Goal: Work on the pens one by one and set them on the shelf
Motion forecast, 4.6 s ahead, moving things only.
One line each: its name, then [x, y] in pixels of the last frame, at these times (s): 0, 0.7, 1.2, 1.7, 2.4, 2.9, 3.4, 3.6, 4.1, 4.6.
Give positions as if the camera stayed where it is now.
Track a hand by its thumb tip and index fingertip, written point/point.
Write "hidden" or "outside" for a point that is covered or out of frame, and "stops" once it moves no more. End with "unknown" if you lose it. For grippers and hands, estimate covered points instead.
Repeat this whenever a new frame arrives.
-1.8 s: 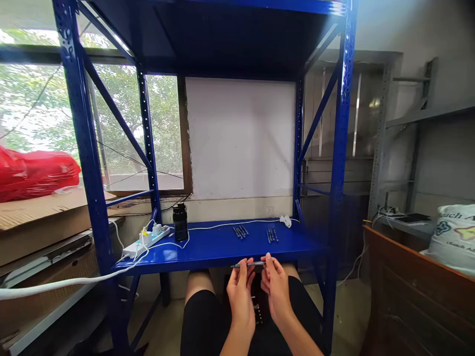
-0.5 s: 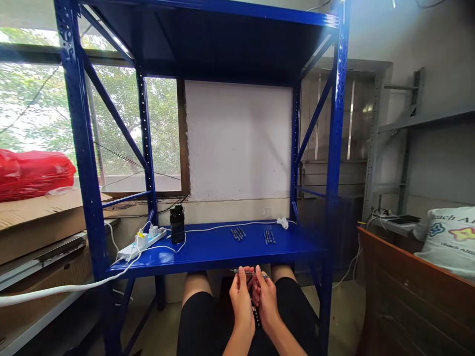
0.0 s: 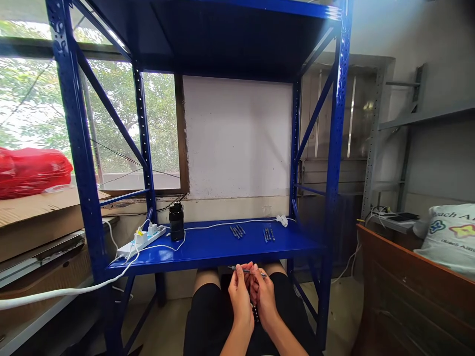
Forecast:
dark gel pen: [247, 271] [243, 274] [242, 273] [241, 268] [241, 268] [242, 267] [242, 269] [238, 269] [259, 244] [269, 230]
right hand: [256, 267]/[252, 279] [247, 273]/[247, 280] [249, 271]/[248, 281] [259, 267]/[253, 267] [260, 267]/[256, 268] [260, 268]/[257, 267] unknown

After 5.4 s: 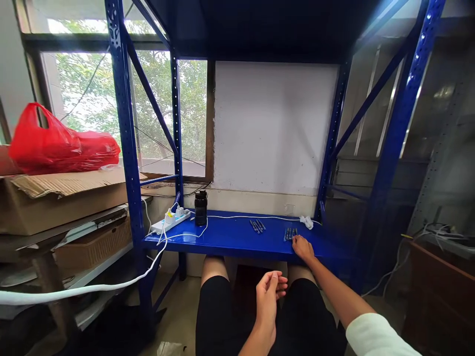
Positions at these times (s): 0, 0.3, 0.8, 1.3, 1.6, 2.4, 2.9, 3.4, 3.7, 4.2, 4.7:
dark gel pen: [254, 227] [254, 227] [254, 227] [251, 231] [251, 230] [276, 264] [269, 268] [265, 266] [267, 268] stops
left hand: [277, 272]/[282, 275] [277, 272]/[283, 275] [273, 273]/[279, 278] [272, 273]/[277, 276] [271, 273]/[276, 276] [265, 268]/[274, 271] [269, 269]/[270, 265] [268, 270]/[266, 267] [270, 270]/[269, 267] [271, 271]/[269, 268] [269, 269]/[265, 266]
right hand: [290, 240]/[293, 239] [268, 235]/[268, 228] [251, 238]/[252, 233] [255, 236]/[255, 233] [259, 231]/[257, 230] [275, 274]/[268, 277] [273, 277]/[267, 286] [270, 278]/[262, 283] [273, 280]/[265, 283] [275, 281]/[268, 279] [276, 279]/[268, 285]

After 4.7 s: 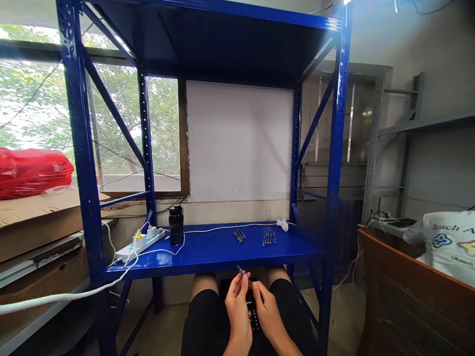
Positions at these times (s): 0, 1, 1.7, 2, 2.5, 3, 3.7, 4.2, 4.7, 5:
dark gel pen: [244, 274] [245, 276] [245, 277] [246, 280] [245, 280] [243, 283] stops
right hand: [253, 285]/[246, 293] [252, 285]/[248, 292] [251, 287]/[246, 294] [249, 290]/[251, 293] [247, 292]/[245, 294] [247, 293]/[246, 300] [249, 291]/[246, 296] [247, 293]/[247, 300] [244, 296]/[247, 304] [245, 296]/[247, 304]

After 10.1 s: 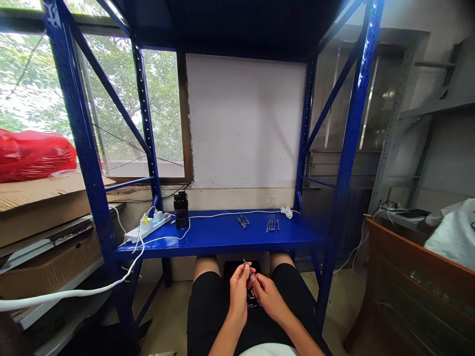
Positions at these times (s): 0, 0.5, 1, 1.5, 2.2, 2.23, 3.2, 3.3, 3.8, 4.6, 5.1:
left hand: [250, 265]/[251, 264] [249, 265]/[250, 262] [249, 265]/[250, 261] [248, 264]/[250, 262] [250, 266]/[251, 264] [250, 266]/[251, 264] [250, 265]/[251, 264] [250, 266]/[251, 264] [249, 267]/[251, 266] [245, 265]/[248, 263] [239, 264]/[242, 262]
right hand: [251, 276]/[252, 290] [253, 274]/[252, 287] [254, 273]/[253, 287] [254, 273]/[253, 287] [252, 274]/[250, 288] [252, 274]/[250, 288] [253, 274]/[251, 289] [252, 275]/[250, 289] [251, 276]/[250, 291] [251, 278]/[252, 280] [253, 273]/[251, 283]

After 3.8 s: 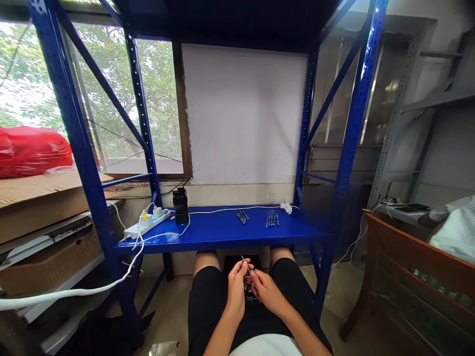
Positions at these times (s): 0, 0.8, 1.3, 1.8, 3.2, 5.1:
dark gel pen: [248, 266] [247, 265] [243, 265] [249, 262] [265, 216] [262, 221]
left hand: [249, 262]/[250, 260] [244, 260]/[247, 258] [239, 258]/[242, 256] [245, 259]/[249, 257] [256, 265]/[264, 272] [258, 269]/[264, 281]
right hand: [250, 270]/[249, 285] [250, 272]/[251, 274] [252, 267]/[250, 277] [262, 259]/[264, 271] [263, 211]/[262, 212] unknown

